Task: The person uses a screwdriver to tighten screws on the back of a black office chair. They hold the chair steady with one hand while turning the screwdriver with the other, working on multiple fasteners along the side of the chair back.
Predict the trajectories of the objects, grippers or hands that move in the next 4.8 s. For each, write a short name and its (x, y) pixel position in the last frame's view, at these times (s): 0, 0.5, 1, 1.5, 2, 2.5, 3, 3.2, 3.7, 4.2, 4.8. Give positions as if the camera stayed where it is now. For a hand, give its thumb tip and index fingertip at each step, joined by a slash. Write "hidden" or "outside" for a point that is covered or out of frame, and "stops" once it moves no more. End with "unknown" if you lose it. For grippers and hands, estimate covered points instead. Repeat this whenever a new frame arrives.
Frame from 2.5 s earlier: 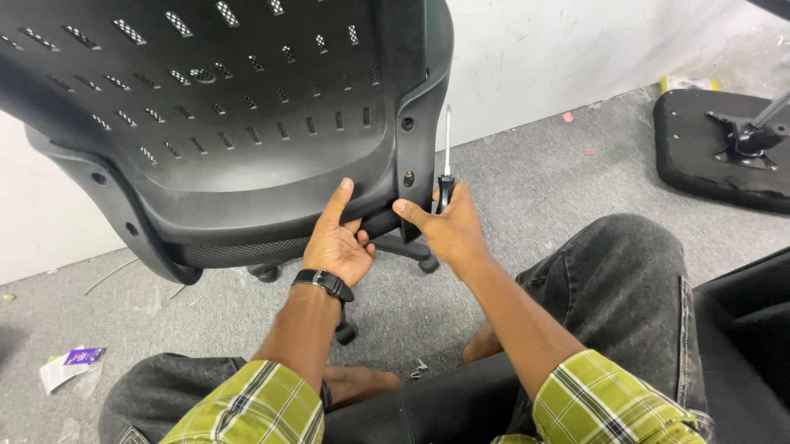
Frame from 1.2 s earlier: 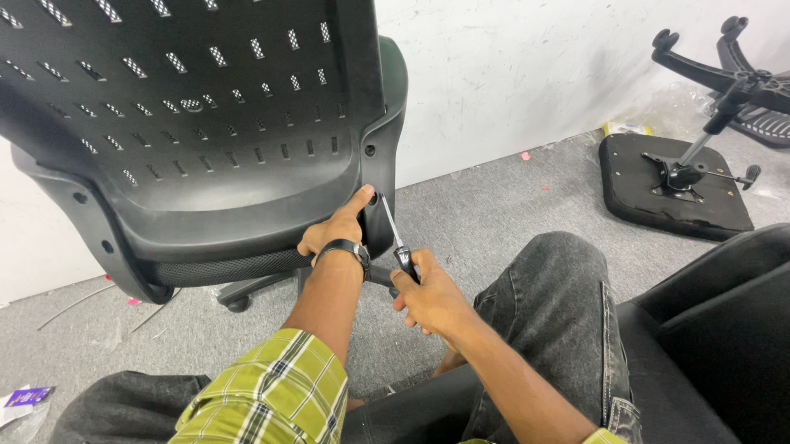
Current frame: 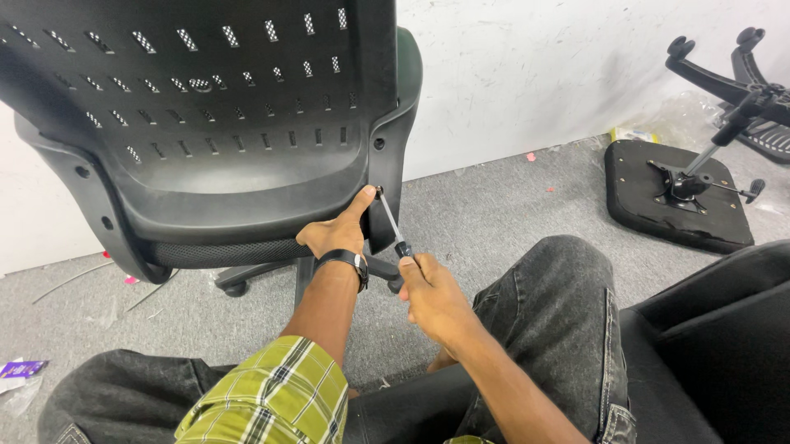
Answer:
black-handled screwdriver: (404, 249) (404, 235) (391, 247) (391, 254) (397, 252) (385, 251) (398, 246) (403, 241) (383, 248) (386, 247) (392, 247)
left hand: (370, 190)/(313, 232) (375, 179)/(329, 217) stops
right hand: (404, 261)/(402, 281) (402, 246)/(403, 263) (399, 251)/(380, 269) (394, 260)/(378, 279) (387, 262)/(397, 277) (395, 288)/(384, 289) (408, 256)/(383, 268) (418, 257)/(392, 254) (391, 285)/(370, 285) (376, 269)/(378, 284) (394, 273)/(387, 266)

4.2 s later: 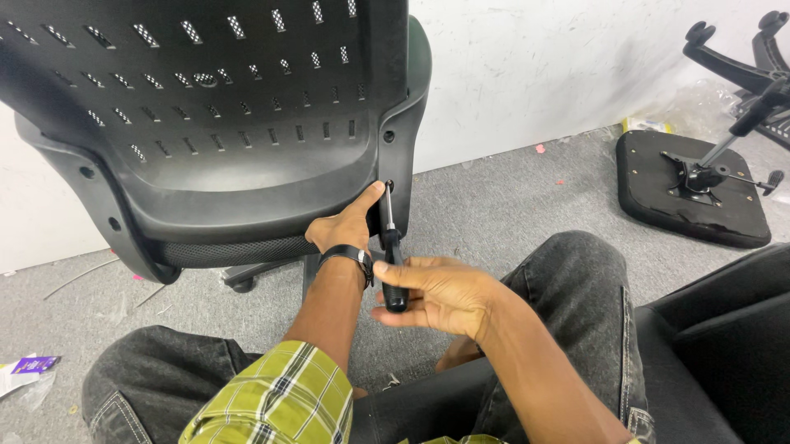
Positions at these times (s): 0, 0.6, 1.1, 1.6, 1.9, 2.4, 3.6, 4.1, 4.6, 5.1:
black-handled screwdriver: (393, 245) (399, 245) (393, 246) (393, 247) (400, 243) (391, 241) (408, 230) (400, 229) (411, 230) (404, 238)
right hand: (382, 268)/(384, 283) (402, 272)/(394, 265) (414, 287)/(394, 290) (410, 296)/(387, 297) (400, 270)/(384, 277) (406, 270)/(386, 279) (423, 217)/(405, 265) (421, 234)/(392, 261) (420, 218)/(393, 225) (408, 224)/(391, 246)

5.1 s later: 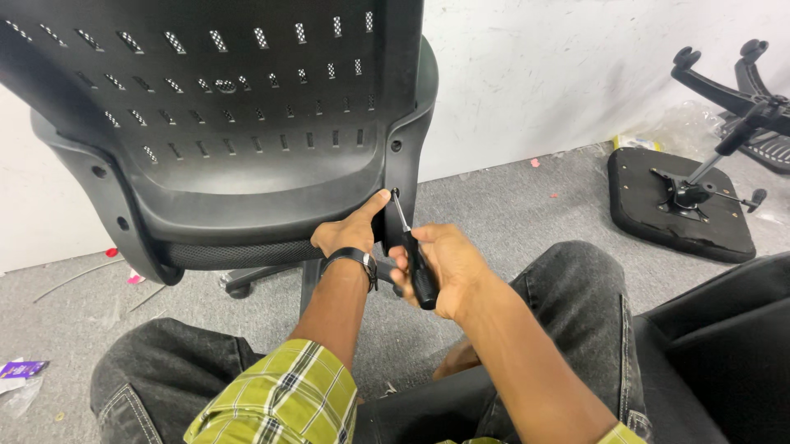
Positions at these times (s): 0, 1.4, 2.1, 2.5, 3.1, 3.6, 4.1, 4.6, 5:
black-handled screwdriver: (411, 244) (415, 236) (413, 238) (428, 226) (413, 246) (420, 240) (412, 248) (417, 237) (426, 228)
right hand: (415, 230)/(397, 251) (417, 233)/(429, 254) (401, 231)/(405, 258) (442, 218)/(423, 223) (417, 224)/(393, 247) (413, 250)/(431, 254) (424, 239)/(405, 247) (421, 228)/(416, 270) (438, 217)/(424, 230)

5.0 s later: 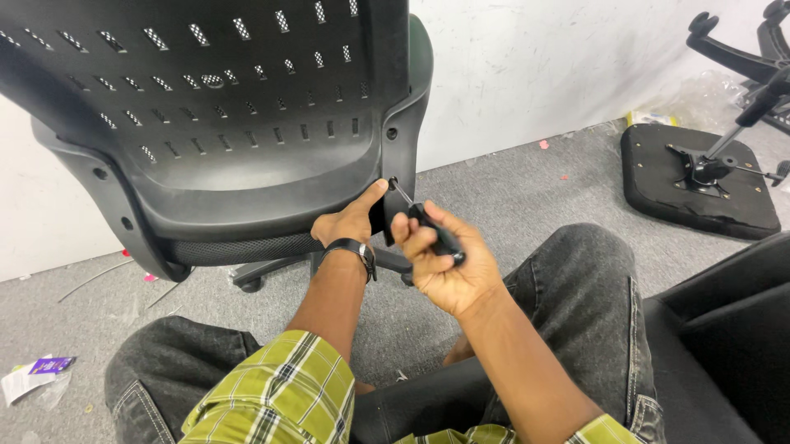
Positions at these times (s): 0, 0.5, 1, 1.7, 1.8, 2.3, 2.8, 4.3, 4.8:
black-handled screwdriver: (421, 217) (401, 238) (422, 218) (409, 233) (409, 225) (415, 226) (414, 223) (417, 228) (408, 227)
right hand: (433, 205)/(419, 219) (405, 216)/(396, 256) (434, 202)/(428, 216) (417, 222)/(405, 239) (421, 213)/(399, 223) (400, 224)/(424, 255) (424, 206)/(409, 223) (409, 239)/(421, 271) (407, 205)/(384, 224)

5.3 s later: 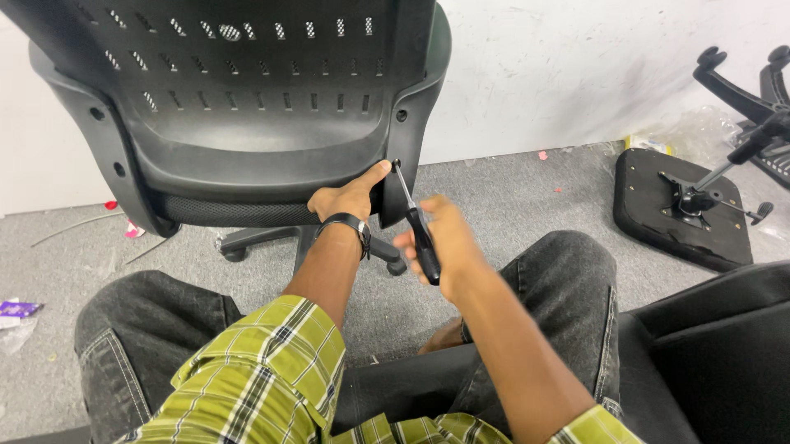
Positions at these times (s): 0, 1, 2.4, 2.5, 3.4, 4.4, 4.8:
left hand: (385, 163)/(332, 198) (384, 161)/(331, 195) (385, 162)/(331, 197) (386, 161)/(335, 193) (384, 162)/(335, 192) (387, 164)/(356, 189) (389, 165)/(359, 188)
right hand: (419, 209)/(405, 240) (414, 237)/(431, 242) (408, 229)/(422, 238) (408, 217)/(422, 228) (394, 215)/(395, 247) (405, 207)/(410, 224) (427, 198)/(402, 210)

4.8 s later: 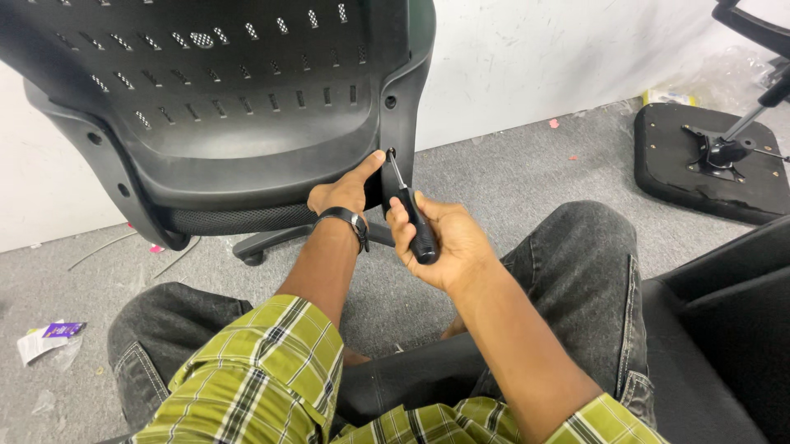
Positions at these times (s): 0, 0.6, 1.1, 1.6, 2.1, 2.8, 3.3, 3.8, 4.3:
right hand: (416, 184)/(394, 199) (413, 188)/(402, 203) (403, 191)/(417, 203) (427, 189)/(411, 204) (398, 202)/(411, 205) (424, 182)/(401, 196) (403, 196)/(415, 214) (426, 180)/(403, 190) (397, 187)/(406, 208)

